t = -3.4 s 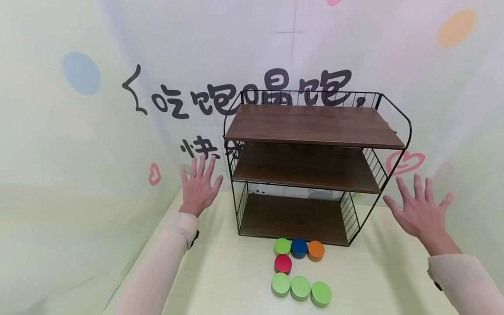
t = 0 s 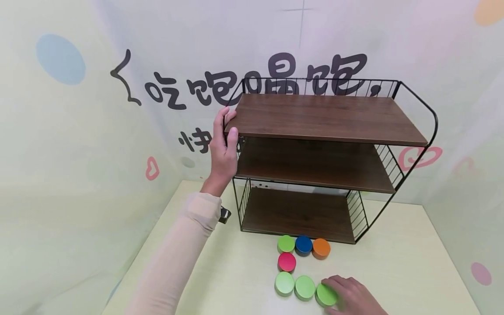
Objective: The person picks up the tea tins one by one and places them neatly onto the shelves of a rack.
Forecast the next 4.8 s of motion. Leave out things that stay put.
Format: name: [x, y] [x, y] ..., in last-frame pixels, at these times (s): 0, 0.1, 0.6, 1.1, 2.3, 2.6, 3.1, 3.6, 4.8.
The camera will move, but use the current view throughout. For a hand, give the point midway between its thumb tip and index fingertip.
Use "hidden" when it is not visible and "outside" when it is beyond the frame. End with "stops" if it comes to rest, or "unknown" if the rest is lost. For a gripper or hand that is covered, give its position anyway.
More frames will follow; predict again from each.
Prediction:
round green tea tin: [327, 295] [327, 295] [327, 294] [327, 294] [330, 274] [336, 261] [349, 241] [357, 227] [386, 181]
right hand: [313, 295] [313, 295] [312, 294] [312, 293] [318, 274] [325, 261] [338, 242] [348, 226] [377, 182]

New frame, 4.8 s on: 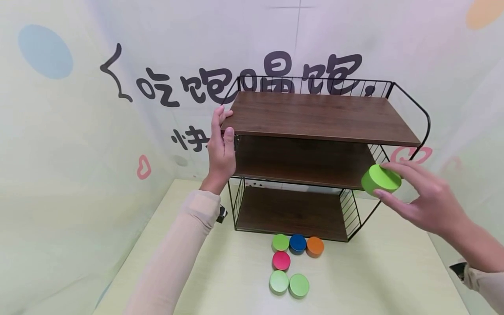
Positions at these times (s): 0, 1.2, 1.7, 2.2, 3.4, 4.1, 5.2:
round green tea tin: [381, 180] [412, 127] [415, 122] [411, 122] stops
right hand: [373, 182] [403, 126] [406, 118] [401, 119] [410, 117] [424, 147] [366, 213]

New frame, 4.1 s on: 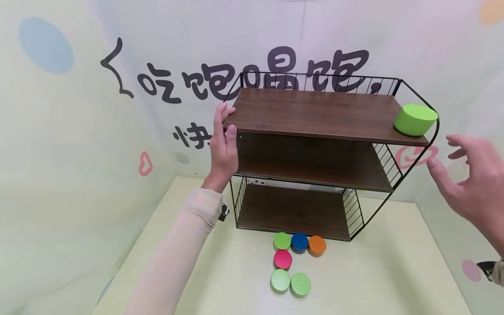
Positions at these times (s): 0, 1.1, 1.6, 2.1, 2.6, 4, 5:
right hand: [433, 147] [370, 213] [341, 231] [322, 245] [302, 265] [288, 285] [292, 282]

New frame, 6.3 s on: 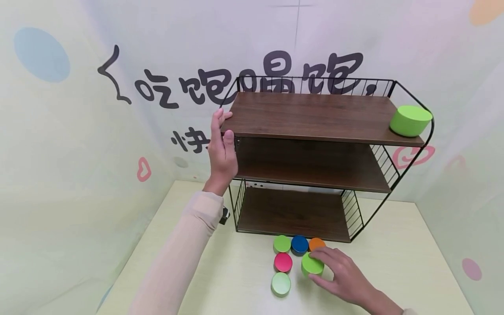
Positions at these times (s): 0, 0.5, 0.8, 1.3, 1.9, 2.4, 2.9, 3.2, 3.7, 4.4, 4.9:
round green tea tin: [313, 264] [315, 259] [316, 252] [319, 236] [327, 217] [341, 192] [354, 164] [365, 145] [374, 125] [377, 120] [382, 121]
right hand: [300, 266] [302, 260] [305, 254] [309, 238] [316, 218] [331, 193] [346, 164] [357, 143] [363, 125] [367, 118] [371, 116]

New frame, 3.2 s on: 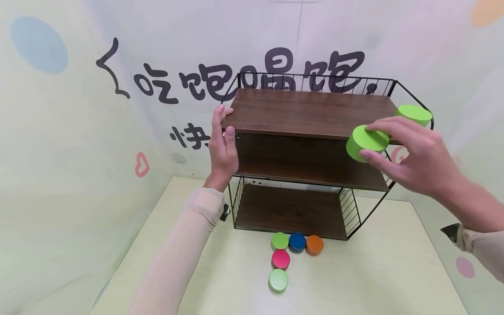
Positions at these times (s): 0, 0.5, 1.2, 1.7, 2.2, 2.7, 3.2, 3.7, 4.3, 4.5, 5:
round green tea tin: [367, 144] [376, 124] [378, 119] stops
right hand: [358, 142] [365, 124] [368, 117] [372, 115] [371, 115] [385, 116] [383, 134] [362, 161] [332, 192] [323, 203] [307, 226]

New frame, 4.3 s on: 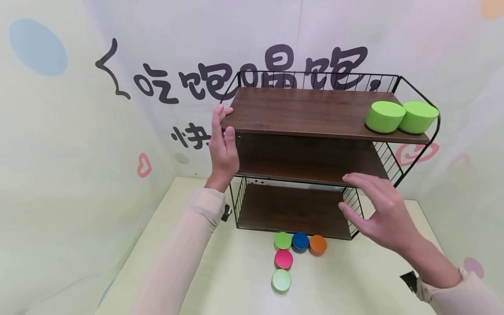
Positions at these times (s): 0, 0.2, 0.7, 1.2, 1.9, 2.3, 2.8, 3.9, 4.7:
right hand: [334, 192] [325, 203] [309, 226] [306, 236] [305, 242] [305, 243] stops

